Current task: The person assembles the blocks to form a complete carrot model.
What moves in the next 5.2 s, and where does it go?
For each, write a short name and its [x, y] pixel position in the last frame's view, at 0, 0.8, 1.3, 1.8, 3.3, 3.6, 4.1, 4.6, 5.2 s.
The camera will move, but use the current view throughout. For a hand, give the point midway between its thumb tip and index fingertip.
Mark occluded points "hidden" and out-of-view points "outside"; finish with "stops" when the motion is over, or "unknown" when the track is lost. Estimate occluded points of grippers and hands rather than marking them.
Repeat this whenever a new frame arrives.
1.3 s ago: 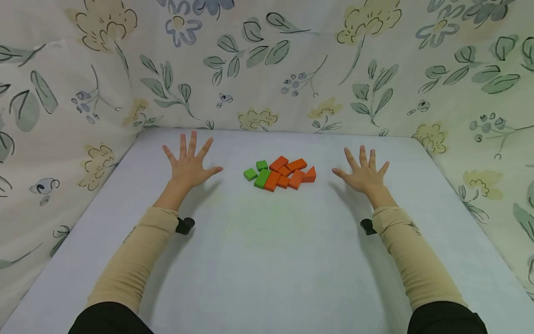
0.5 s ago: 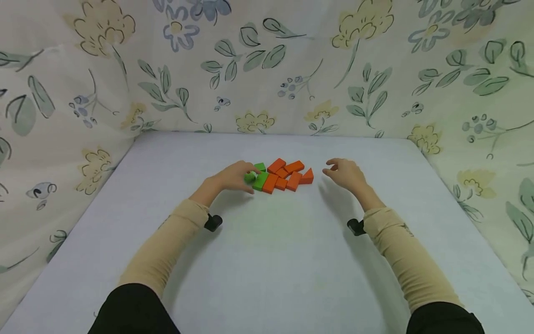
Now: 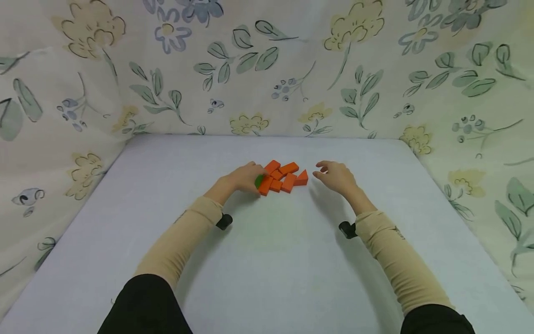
orange rectangular block: [265, 186] [267, 184] [257, 195] [252, 207] [255, 209] stops
orange rectangular block: [289, 183] [289, 183] [289, 183] [289, 182] [281, 199] [274, 207] [270, 207] stops
left hand: [264, 185] [267, 184] [257, 197] [251, 210] [254, 211] [255, 212] [258, 210] stops
right hand: [315, 170] [316, 171] [298, 178] [289, 180] [280, 199] [273, 207] [268, 209] [268, 208] [277, 185]

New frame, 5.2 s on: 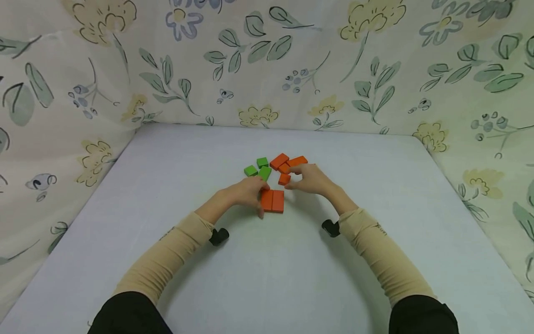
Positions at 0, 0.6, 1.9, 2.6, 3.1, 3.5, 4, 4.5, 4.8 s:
orange rectangular block: [297, 161] [297, 161] [296, 161] [294, 164] [294, 188] [288, 197] [286, 199] [282, 196] [282, 196]
right hand: [286, 180] [303, 161] [298, 167] [298, 167] [296, 190] [290, 200] [289, 203] [291, 183] [288, 178]

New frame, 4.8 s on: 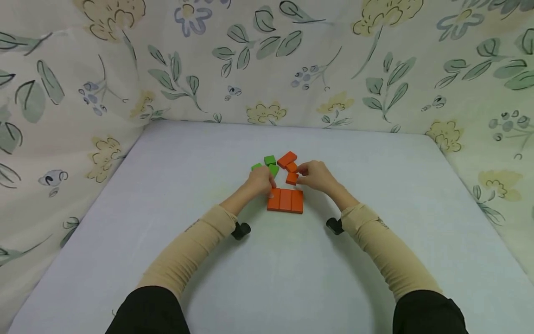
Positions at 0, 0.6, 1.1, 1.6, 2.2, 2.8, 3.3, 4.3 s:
orange square block: [292, 178] [292, 178] [293, 179] [286, 196] [279, 221] [279, 220] [279, 216] [279, 215]
right hand: [296, 176] [294, 179] [295, 181] [288, 199] [280, 224] [280, 223] [281, 221] [295, 167]

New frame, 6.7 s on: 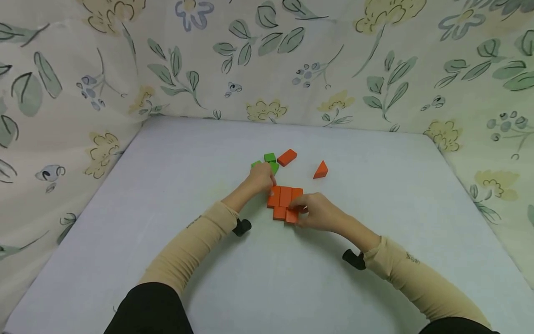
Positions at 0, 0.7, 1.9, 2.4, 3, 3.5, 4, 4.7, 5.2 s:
orange rectangular block: [287, 157] [287, 157] [287, 157] [286, 157] [288, 160] [290, 164] [295, 161] [289, 196] [287, 226]
right hand: [292, 219] [294, 221] [296, 204] [294, 159] [296, 159] [297, 164] [301, 163] [296, 200] [293, 229]

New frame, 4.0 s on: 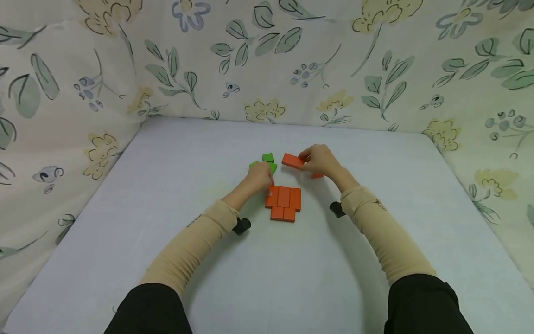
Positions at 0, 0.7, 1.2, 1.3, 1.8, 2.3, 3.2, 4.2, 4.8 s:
orange rectangular block: [293, 161] [286, 196] [284, 226] [284, 228] [282, 226] stops
orange triangular block: [317, 174] [317, 174] [317, 174] [317, 174] [317, 174] [317, 174] [319, 172] [303, 197] [285, 237]
right hand: [299, 163] [293, 201] [291, 229] [291, 231] [289, 231] [288, 230] [323, 167] [307, 201] [288, 238]

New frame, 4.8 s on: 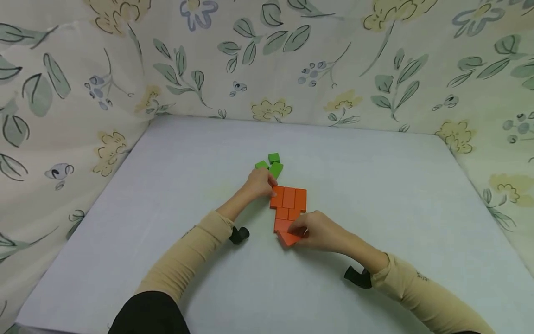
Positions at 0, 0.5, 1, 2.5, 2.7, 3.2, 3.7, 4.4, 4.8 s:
green rectangular block: [276, 170] [276, 170] [276, 170] [276, 173] [282, 173] [287, 181] stops
right hand: [293, 240] [290, 240] [290, 236] [281, 171] [287, 173] [291, 180] [290, 181] [277, 170] [264, 166]

